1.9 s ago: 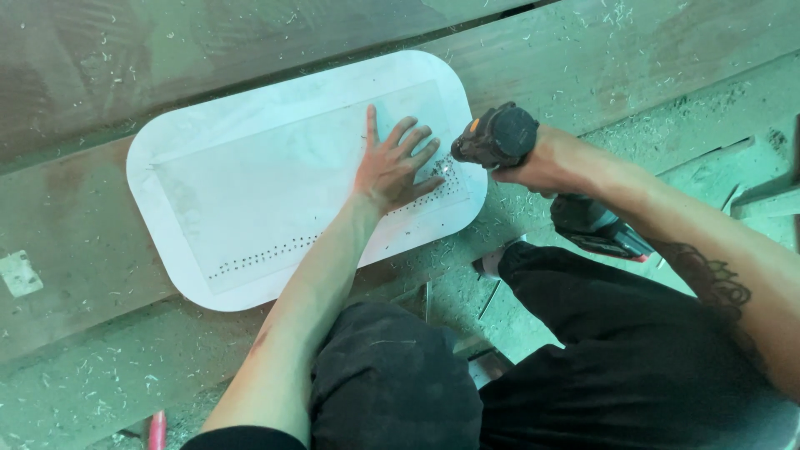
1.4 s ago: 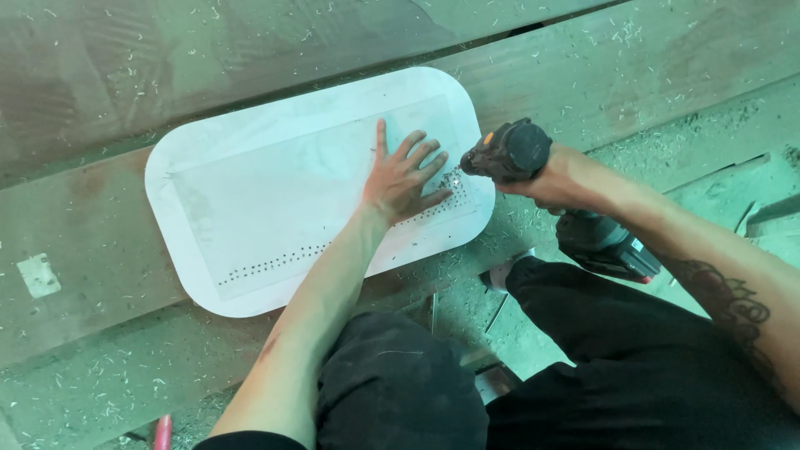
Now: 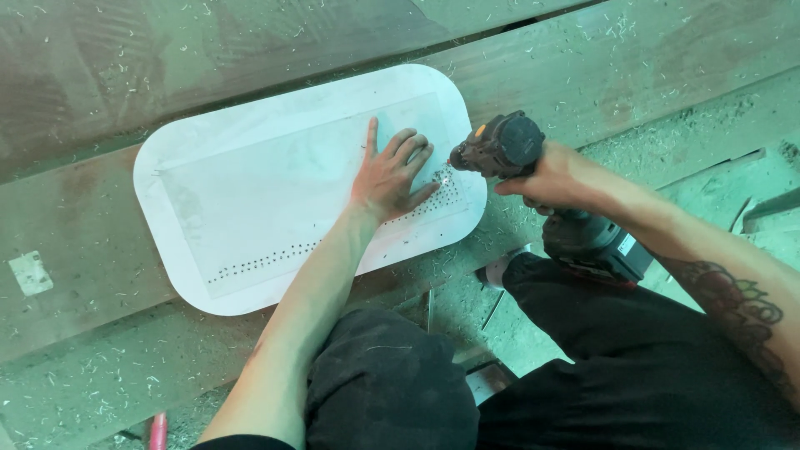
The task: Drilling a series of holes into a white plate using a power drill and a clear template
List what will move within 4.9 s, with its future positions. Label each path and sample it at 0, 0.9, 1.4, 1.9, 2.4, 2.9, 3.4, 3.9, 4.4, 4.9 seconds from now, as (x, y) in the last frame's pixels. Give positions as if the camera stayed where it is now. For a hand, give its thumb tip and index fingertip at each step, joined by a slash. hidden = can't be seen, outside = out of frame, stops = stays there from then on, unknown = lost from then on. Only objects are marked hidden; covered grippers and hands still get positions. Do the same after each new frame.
cordless power drill: (535, 177) (522, 174) (514, 175) (521, 177) (559, 177) (684, 94) (641, 106) (718, 129) stops
clear plastic template sheet: (312, 194) (312, 194) (312, 194) (312, 194) (312, 194) (312, 194) (312, 194) (312, 194) (312, 194) (309, 168)
left hand: (436, 184)/(431, 147) (434, 186)/(431, 149) (433, 185)/(429, 148) (434, 185)/(430, 149) (433, 186)/(429, 148) (373, 146)/(438, 125) (593, 141)/(611, 229) (587, 27)/outside (308, 166)/(271, 119) (198, 181)/(128, 187)
right hand: (489, 176)/(507, 187) (477, 195)/(496, 175) (466, 180)/(486, 168) (454, 192)/(480, 167) (514, 178)/(534, 181) (659, 90)/(678, 45) (604, 137)/(619, 107) (575, 167)/(555, 26) (469, 111)/(471, 105) (448, 135)/(451, 122)

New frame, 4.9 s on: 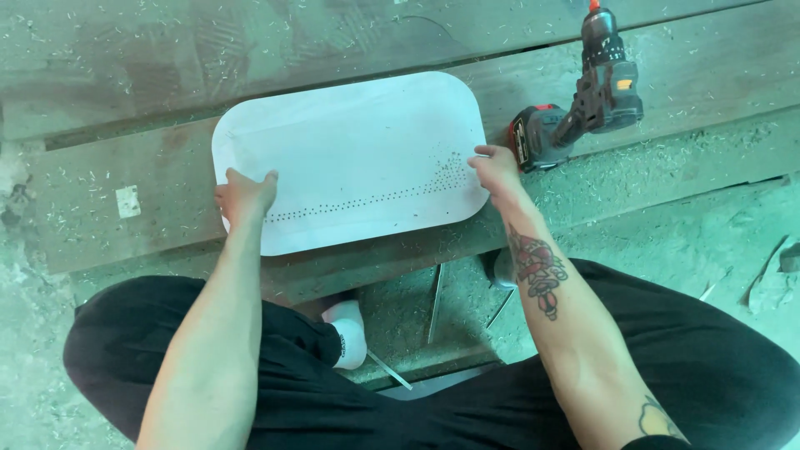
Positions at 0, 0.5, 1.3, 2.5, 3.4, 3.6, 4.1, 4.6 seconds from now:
white rounded plate: (351, 162) (351, 162) (351, 162) (352, 109) (376, 120) (366, 136) (363, 188) (345, 173)
clear plastic template sheet: (352, 169) (351, 89) (228, 47) outside (244, 15) (263, 17) (311, 77) (324, 126)
left hand: (274, 173)/(229, 173) (214, 108)/(211, 103) outside outside outside outside (170, 90)/(177, 89) (197, 163)/(205, 161)
right hand: (471, 159)/(477, 151) (479, 117)/(481, 106) (469, 202)/(465, 214) (407, 117)/(402, 132) (433, 148)/(424, 151) (415, 169)/(409, 172) (416, 241)/(416, 244) (474, 173)/(476, 183)

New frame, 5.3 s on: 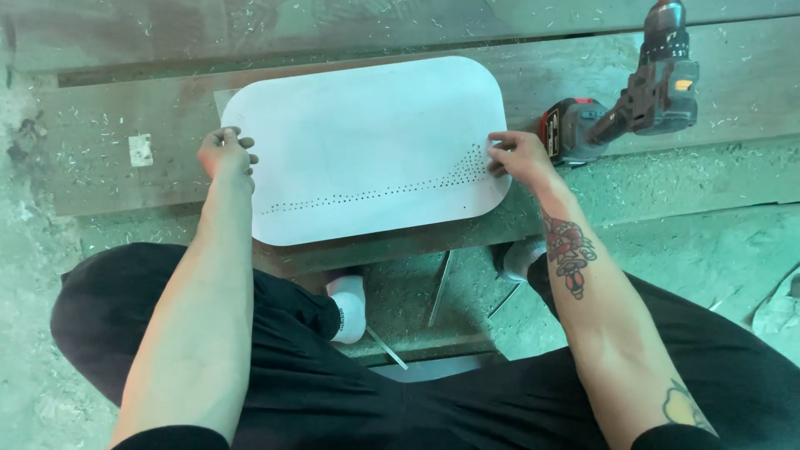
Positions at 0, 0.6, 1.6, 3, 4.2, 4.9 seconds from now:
clear plastic template sheet: (362, 140) (363, 142) (356, 154) (356, 163) (357, 156) (357, 156)
left hand: (225, 132)/(233, 131) (237, 130)/(242, 126) (286, 164)/(258, 155) (263, 177)/(251, 173) (417, 195)/(418, 167) (422, 193)/(424, 170)
right hand: (491, 151)/(488, 138) (492, 157)/(489, 151) (395, 196)/(396, 168) (485, 170)/(497, 160) (474, 193)/(499, 161) (606, 87)/(631, 73)

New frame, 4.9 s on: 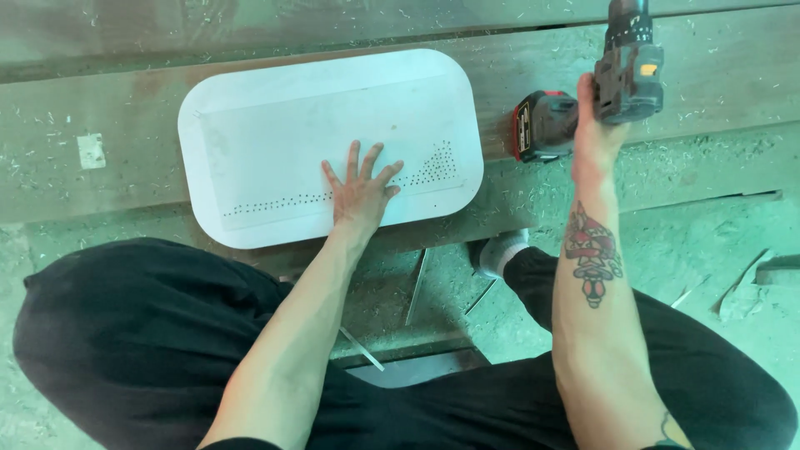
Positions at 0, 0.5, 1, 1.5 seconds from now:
cordless power drill: (605, 90) (579, 119) (528, 186) (512, 191)
right hand: (584, 83)/(609, 68) (553, 128)/(555, 135) (496, 197)/(522, 215) (488, 204)/(495, 202)

